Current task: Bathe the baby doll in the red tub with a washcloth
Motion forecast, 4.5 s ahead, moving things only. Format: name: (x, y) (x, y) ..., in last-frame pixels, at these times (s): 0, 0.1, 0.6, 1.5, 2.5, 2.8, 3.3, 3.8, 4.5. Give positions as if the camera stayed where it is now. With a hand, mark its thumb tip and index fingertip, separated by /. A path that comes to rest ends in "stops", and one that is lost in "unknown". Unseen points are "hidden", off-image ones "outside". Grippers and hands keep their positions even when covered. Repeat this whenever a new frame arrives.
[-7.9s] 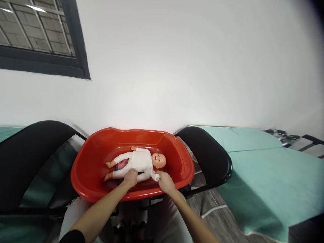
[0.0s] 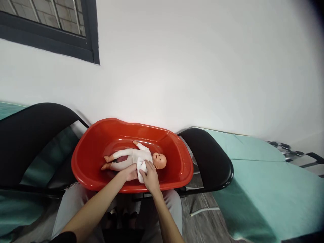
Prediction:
white washcloth: (141, 169) (143, 169) (145, 169) (146, 170) (145, 172) (149, 174) (148, 168) (145, 177) (146, 177)
left hand: (143, 166)/(142, 162) (144, 164)/(144, 164) (146, 164)/(148, 170) (148, 168)/(151, 171) (148, 167)/(150, 169) (143, 162)/(146, 166) (148, 166)/(149, 167) stops
right hand: (142, 170)/(143, 160) (144, 169)/(144, 161) (148, 170)/(147, 168) (149, 172)/(147, 167) (148, 173)/(149, 175) (153, 176)/(153, 175) (150, 169)/(148, 166) (147, 167)/(145, 172) (148, 168)/(147, 166)

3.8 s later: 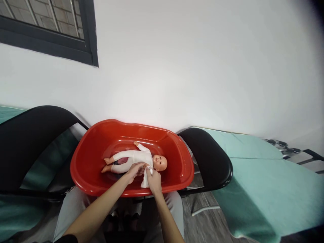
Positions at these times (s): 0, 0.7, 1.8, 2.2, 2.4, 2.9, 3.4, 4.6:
left hand: (146, 163)/(148, 166) (147, 165)/(149, 168) (147, 167)/(149, 168) (148, 168)/(149, 169) (148, 168)/(149, 169) (142, 169)/(143, 170) (142, 170)/(142, 169) (138, 159)/(145, 165)
right hand: (148, 167)/(146, 173) (149, 169)/(148, 166) (150, 170)/(148, 167) (150, 170)/(149, 168) (150, 170)/(149, 168) (150, 171)/(149, 170) stops

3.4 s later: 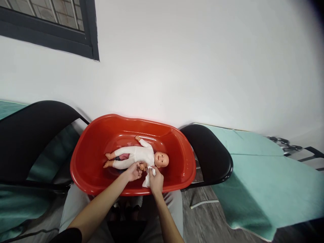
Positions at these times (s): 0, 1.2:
left hand: (143, 165)/(143, 164) (139, 154)/(146, 160)

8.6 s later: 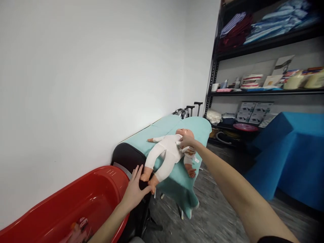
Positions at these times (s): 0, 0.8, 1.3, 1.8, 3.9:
baby doll in white: hidden (174, 146) (171, 150) (165, 156) (165, 156)
white washcloth: hidden (194, 153) (177, 158) (154, 166) outside
left hand: (147, 184)/(139, 165) (158, 212)/(162, 196) unknown

